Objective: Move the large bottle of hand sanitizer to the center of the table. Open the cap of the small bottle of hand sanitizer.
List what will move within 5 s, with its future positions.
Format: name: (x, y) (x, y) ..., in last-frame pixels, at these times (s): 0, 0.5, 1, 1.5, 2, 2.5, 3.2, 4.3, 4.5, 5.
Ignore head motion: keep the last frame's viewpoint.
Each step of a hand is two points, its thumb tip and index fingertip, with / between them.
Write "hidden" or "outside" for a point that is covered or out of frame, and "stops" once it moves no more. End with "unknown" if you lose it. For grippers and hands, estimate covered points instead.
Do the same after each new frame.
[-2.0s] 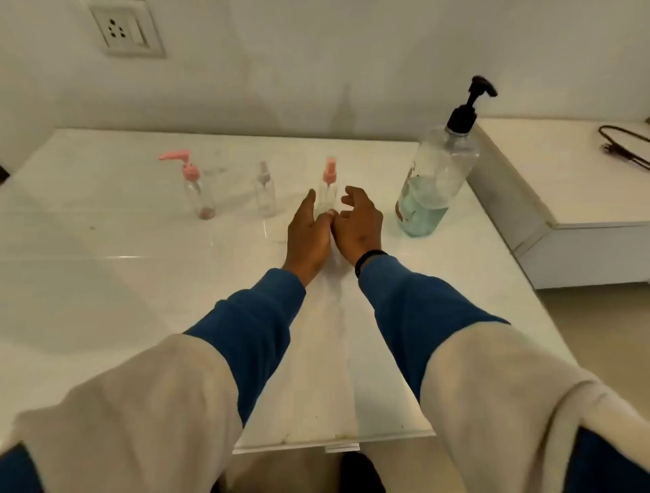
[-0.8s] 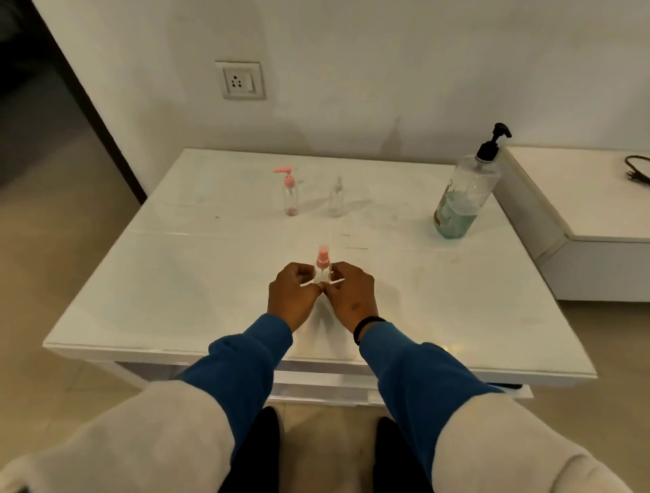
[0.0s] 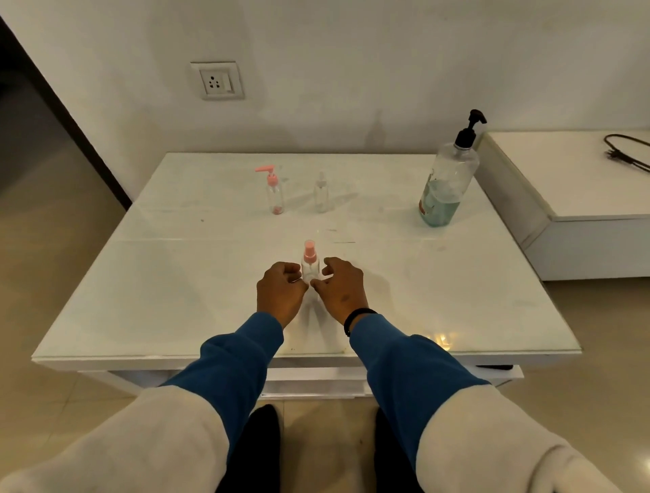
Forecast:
large sanitizer bottle with black pump: (448, 184) (448, 184) (448, 184) (448, 184) (449, 179) (445, 196) (381, 252) (381, 259) stops
left hand: (304, 281)/(296, 268) (358, 302)/(352, 307) (442, 252)/(436, 245) (443, 221)/(413, 192) (444, 212)/(425, 185) (440, 231)/(421, 195) (376, 291)/(359, 250) (320, 274)/(297, 250) (320, 271)/(306, 255) (317, 258)/(308, 255)
right hand: (311, 279)/(325, 262) (344, 283)/(354, 271) (441, 233)/(449, 239) (443, 203)/(469, 199) (433, 197)/(448, 190) (426, 215)/(444, 212) (356, 279)/(384, 267) (306, 272)/(323, 257) (305, 262)/(321, 248) (302, 241)/(313, 240)

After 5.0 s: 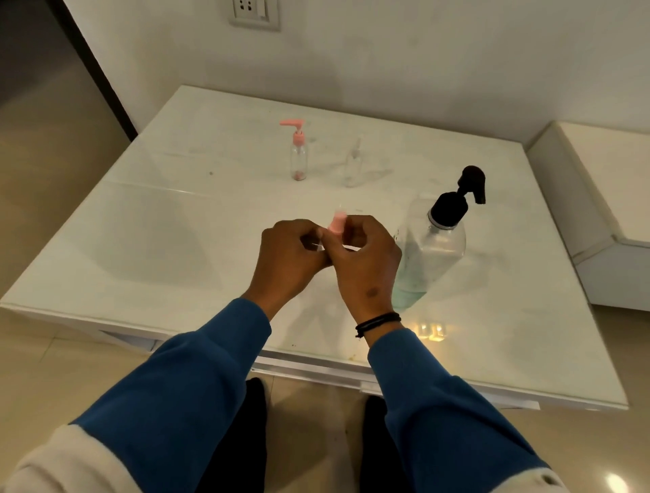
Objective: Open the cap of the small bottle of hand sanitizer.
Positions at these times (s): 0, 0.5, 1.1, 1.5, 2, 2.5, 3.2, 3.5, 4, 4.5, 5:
small clear bottle: (321, 247) (323, 238) (325, 229) (344, 11) hidden hidden hidden hidden hidden hidden hidden
pink spray cap: (337, 224) (335, 209) (340, 189) outside hidden hidden hidden hidden hidden hidden hidden
left hand: (339, 246)/(329, 240) (343, 228)/(332, 225) (340, 200)/(341, 215) outside unknown
right hand: (326, 223)/(338, 224) (329, 213)/(336, 218) (333, 194)/(338, 188) outside unknown

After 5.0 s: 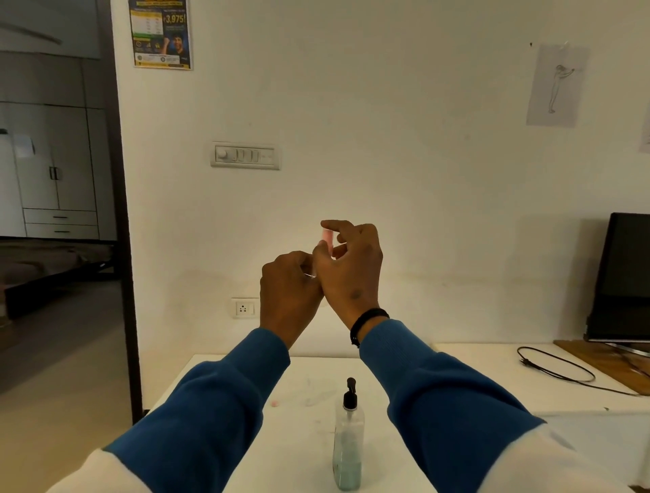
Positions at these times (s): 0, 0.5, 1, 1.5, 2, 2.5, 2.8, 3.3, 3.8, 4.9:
small clear bottle: (312, 271) (311, 275) (310, 273) (308, 275) (309, 277) (307, 279) (305, 280) (305, 280) (306, 283) (304, 290)
pink spray cap: (327, 238) (323, 243) (320, 240) (315, 242) (317, 243) (319, 245) (317, 247) (318, 248) (316, 251) (315, 253)
left hand: (320, 263)/(315, 266) (319, 269)/(314, 273) (318, 265)/(310, 263) (317, 266)/(310, 267) (313, 272)/(312, 279) (313, 270)/(309, 274) (313, 271)/(311, 279) (313, 271)/(309, 278) (315, 277)/(310, 283) (313, 281)/(310, 287)
right hand: (320, 242)/(324, 220) (308, 246)/(320, 226) (311, 242)/(320, 221) (315, 243)/(312, 224) (315, 246)/(306, 228) (304, 245)/(312, 225) (312, 252)/(314, 234) (300, 249)/(311, 228) (308, 255)/(309, 235) (306, 256)/(307, 239)

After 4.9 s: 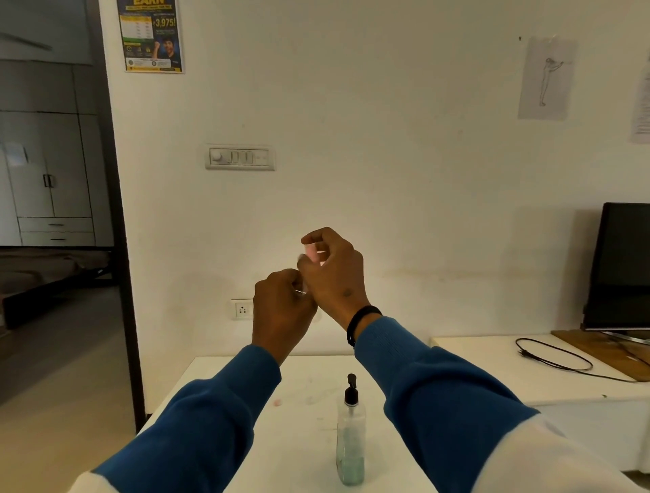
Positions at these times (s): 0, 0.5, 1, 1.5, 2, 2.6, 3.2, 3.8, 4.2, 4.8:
small clear bottle: (302, 289) (299, 290) (300, 289) (304, 306) (303, 302) (306, 296) (289, 342) (271, 429) (262, 427) (263, 423)
pink spray cap: (312, 252) (308, 254) (309, 253) (307, 249) (318, 218) (362, 194) (354, 305) (303, 427) (285, 435) (272, 459)
left hand: (311, 280)/(307, 286) (308, 282)/(303, 292) (318, 278)/(303, 296) (318, 294)/(294, 312) (318, 291)/(296, 306) (320, 290)/(299, 302) (306, 344)/(293, 332) (284, 425)/(275, 414) (273, 425)/(264, 419) (271, 423)/(264, 421)
right hand: (303, 255)/(304, 239) (293, 257)/(298, 237) (296, 259)/(299, 244) (298, 260)/(298, 250) (311, 222)/(314, 212) (348, 192)/(359, 193) (343, 296)/(351, 304) (298, 425)/(304, 424) (279, 434)/(286, 434) (272, 442)/(280, 446)

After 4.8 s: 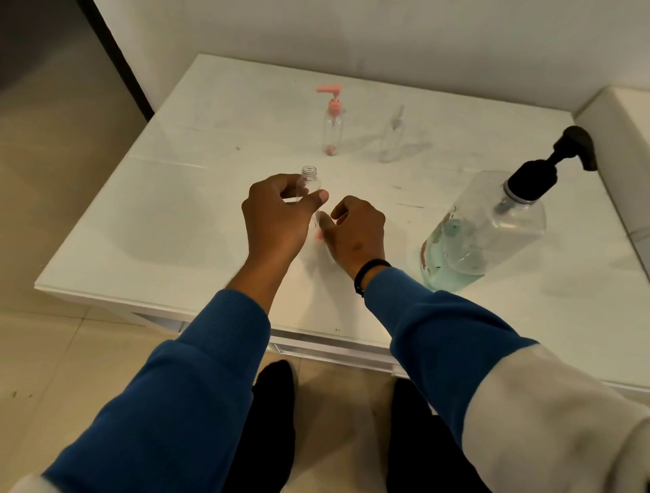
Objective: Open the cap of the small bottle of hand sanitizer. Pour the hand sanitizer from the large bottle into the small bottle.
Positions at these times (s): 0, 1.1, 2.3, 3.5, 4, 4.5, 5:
small clear bottle: (308, 187) (565, 32) (481, 168) (468, 155) (468, 159) (474, 158) (474, 161)
pink spray cap: (320, 234) (315, 220) stops
left hand: (323, 189)/(309, 182) outside (512, 170)/(490, 123) (500, 157)/(470, 121) (485, 179)/(478, 117) (487, 175)/(464, 129) (484, 178)/(465, 132)
right hand: (321, 211)/(333, 219) outside (570, 141)/(565, 116) (569, 139)/(569, 128) (566, 142)/(566, 131) (564, 141)/(565, 134) (587, 139)/(561, 148)

